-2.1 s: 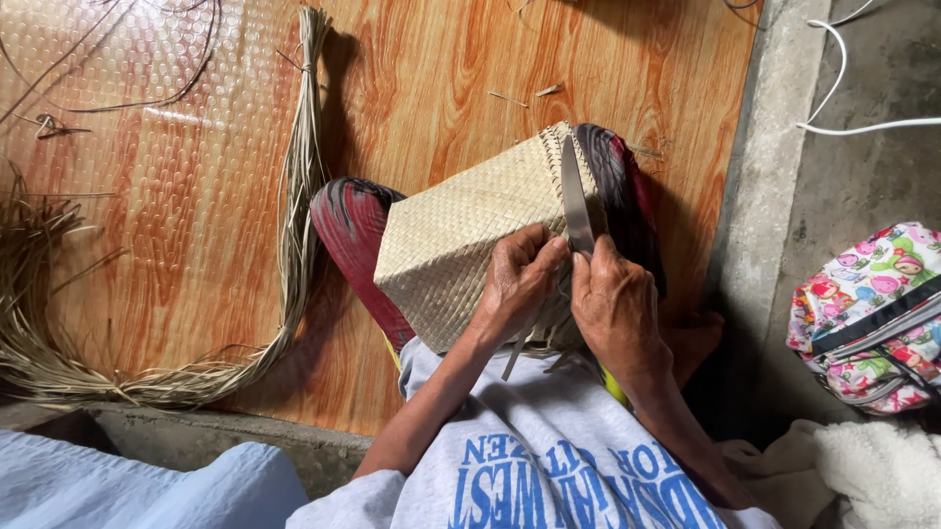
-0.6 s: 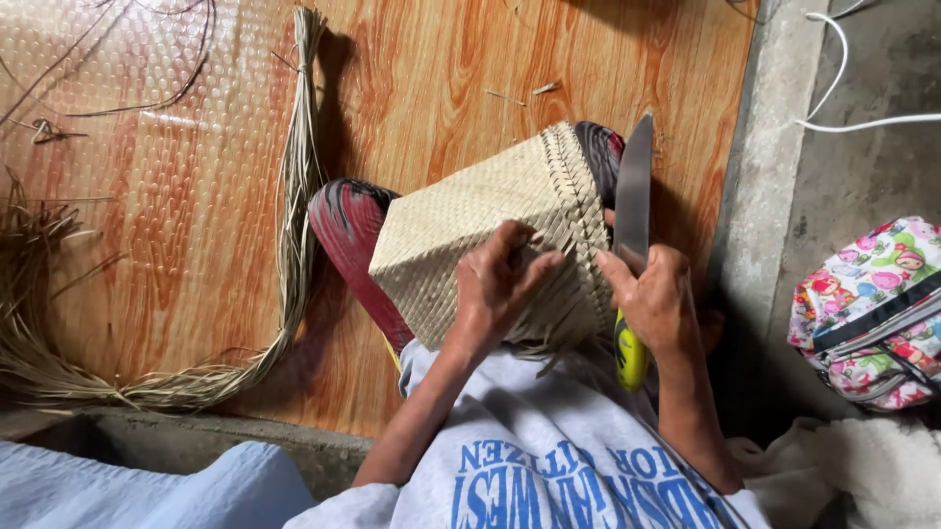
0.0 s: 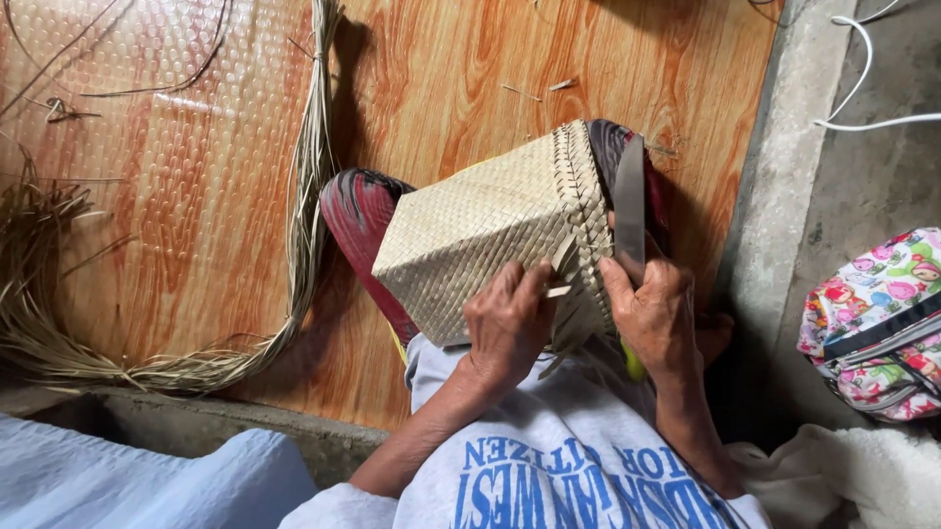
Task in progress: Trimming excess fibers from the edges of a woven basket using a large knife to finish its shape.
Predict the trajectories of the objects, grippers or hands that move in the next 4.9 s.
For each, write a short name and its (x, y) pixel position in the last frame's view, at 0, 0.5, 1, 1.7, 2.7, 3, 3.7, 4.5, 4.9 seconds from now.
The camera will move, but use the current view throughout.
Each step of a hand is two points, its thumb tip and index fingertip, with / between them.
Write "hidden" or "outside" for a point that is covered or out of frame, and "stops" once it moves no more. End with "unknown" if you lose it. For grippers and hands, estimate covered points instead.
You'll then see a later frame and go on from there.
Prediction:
large knife with yellow-green handle: (631, 262) (631, 264) (626, 269) (601, 273) (593, 262) (586, 270) (578, 306) (630, 272) (627, 279)
small bunch of short fiber ends: hidden hidden hidden hidden hidden hidden (520, 289) (515, 253) (527, 274)
left hand: (553, 284)/(548, 267) (547, 262)/(546, 278) (561, 260)/(559, 267) (570, 251)/(569, 255) (573, 239)/(576, 252) (566, 237)/(563, 246) (538, 231)/(536, 238) (548, 263)/(537, 249) (560, 286)/(532, 277)
right hand: (614, 273)/(627, 274) (608, 273)/(616, 259) (592, 266)/(598, 241) (595, 278)/(603, 286) (589, 261)/(598, 264) (580, 274)/(590, 272) (585, 303)/(581, 262) (591, 291)/(610, 290) (575, 285)/(590, 282)

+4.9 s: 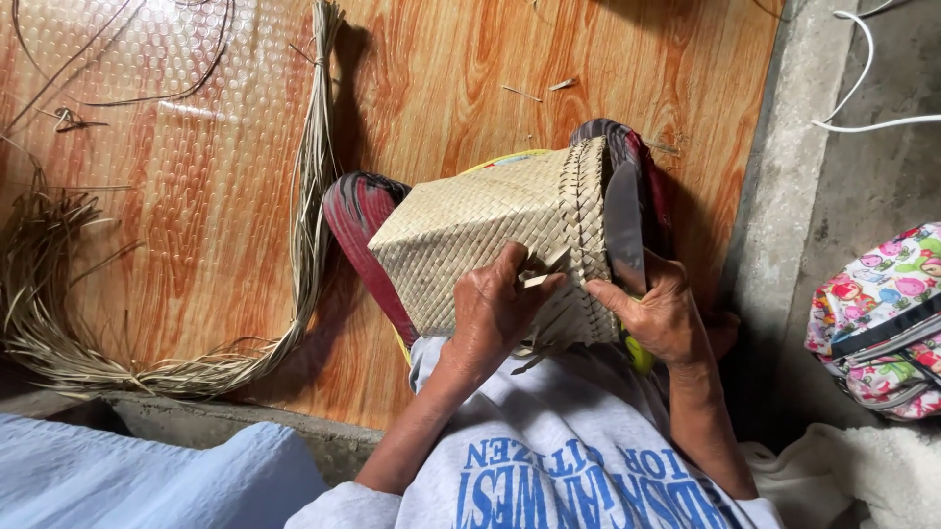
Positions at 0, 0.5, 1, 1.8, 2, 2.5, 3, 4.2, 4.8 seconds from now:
woven basket: (496, 245) (492, 244) (497, 236) (499, 228) (500, 227) (502, 230) (500, 230) (516, 232) (504, 236)
large knife with yellow-green handle: (629, 273) (628, 273) (644, 266) (600, 269) (600, 266) (598, 268) (594, 268) (644, 260) (641, 261)
small bunch of short fiber ends: (529, 270) (522, 261) (538, 237) (554, 234) (557, 237) (556, 243) (555, 249) (514, 236) (510, 259)
left hand: (563, 281)/(534, 273) (564, 273)/(547, 282) (566, 251)/(563, 261) (575, 240)/(573, 258) (573, 244)/(573, 260) (575, 247)/(576, 263) (574, 250)/(578, 265) (522, 228)/(532, 246) (530, 258)/(517, 265)
right hand: (577, 281)/(592, 277) (580, 283)/(592, 277) (628, 266)/(661, 254) (595, 265)/(605, 272) (591, 262)/(605, 271) (589, 265)/(605, 267) (588, 265)/(602, 265) (611, 265)/(630, 263) (594, 272)/(606, 270)

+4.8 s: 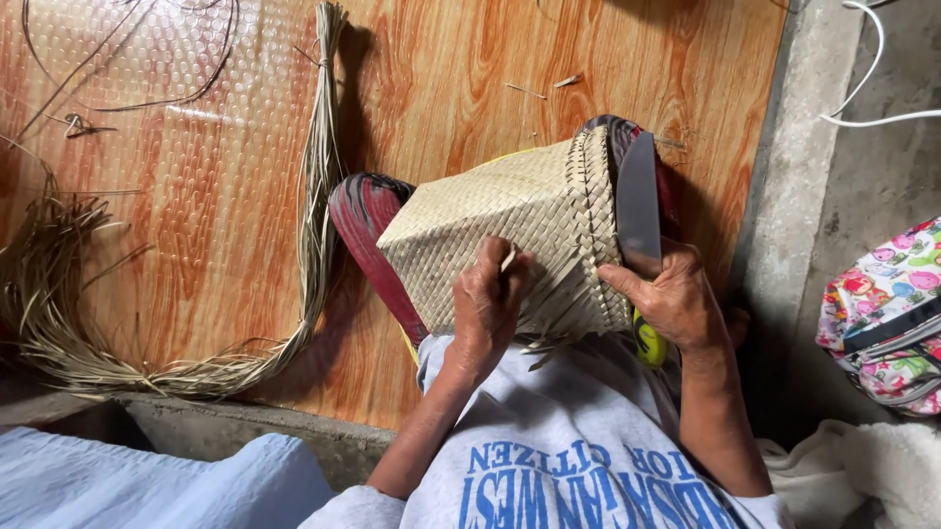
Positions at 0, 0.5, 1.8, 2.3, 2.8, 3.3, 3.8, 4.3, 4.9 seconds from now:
large knife with yellow-green handle: (643, 257) (635, 257) (611, 278) (598, 270) (602, 294) (601, 276) (598, 312) (662, 258) (632, 264)
small bunch of short fiber ends: (510, 259) (532, 273) (548, 235) (550, 237) (550, 232) (554, 246) (526, 232) (515, 232) (530, 269)
left hand: (530, 257)/(517, 264) (566, 287)/(540, 279) (571, 244)/(572, 245) (574, 245)/(572, 246) (573, 236)/(574, 245) (576, 254)/(575, 263) (555, 240)/(558, 246) (524, 224)/(532, 234) (561, 282)/(535, 272)
right hand: (595, 269)/(607, 267) (587, 269)/(605, 271) (609, 275)/(615, 281) (595, 266)/(603, 276) (597, 293)/(608, 297) (594, 269)/(605, 268) (607, 304)/(610, 281) (616, 269)/(640, 252) (585, 271)/(617, 284)

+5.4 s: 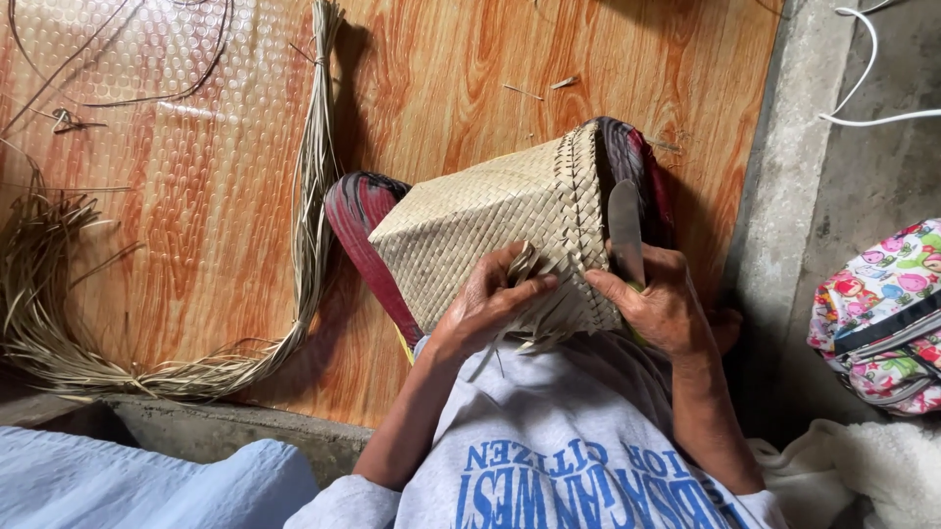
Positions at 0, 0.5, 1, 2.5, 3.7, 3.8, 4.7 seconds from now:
woven basket: (497, 235) (500, 239) (507, 229) (515, 227) (530, 221) (527, 220) (508, 233)
large knife with yellow-green handle: (629, 269) (633, 265) (611, 275) (610, 296) (684, 257) (672, 265) (581, 347)
small bunch of short fiber ends: (523, 264) (533, 250) (557, 238) (561, 242) (515, 239) (509, 240) hidden
left hand: (565, 287)/(551, 283) (561, 263)/(562, 273) (576, 246)/(579, 255) (587, 240)/(592, 257) (519, 224)/(529, 242) (509, 225)/(519, 242) (529, 48)/(510, 7)
right hand: (588, 273)/(615, 284) (596, 269)/(622, 272) (606, 274)/(616, 282) (600, 300)/(618, 308) (645, 254)/(661, 244) (647, 260)/(653, 272) (580, 343)/(557, 307)

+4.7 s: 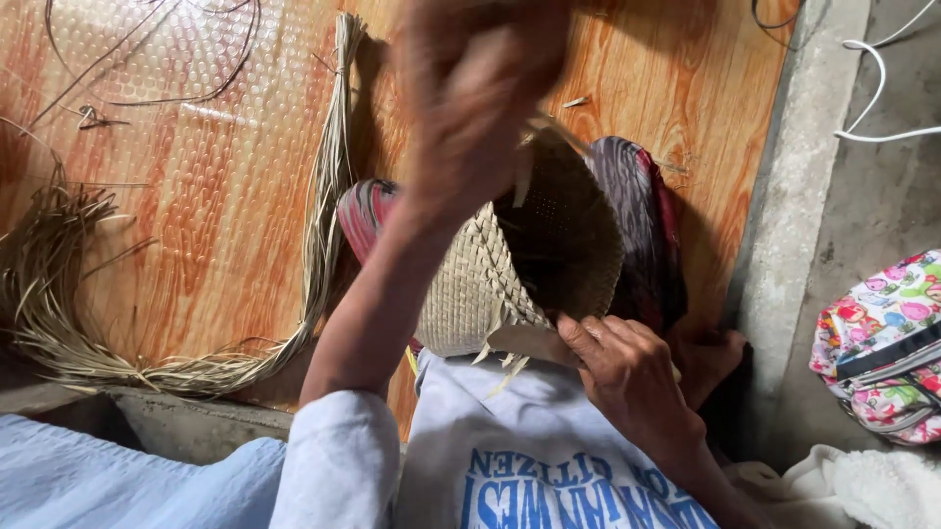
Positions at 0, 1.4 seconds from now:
large knife with yellow-green handle: (588, 357) (663, 299)
left hand: (544, 65)/(527, 27) (440, 222)/(428, 202)
right hand: (587, 353)/(564, 317) (631, 292)/(630, 308)

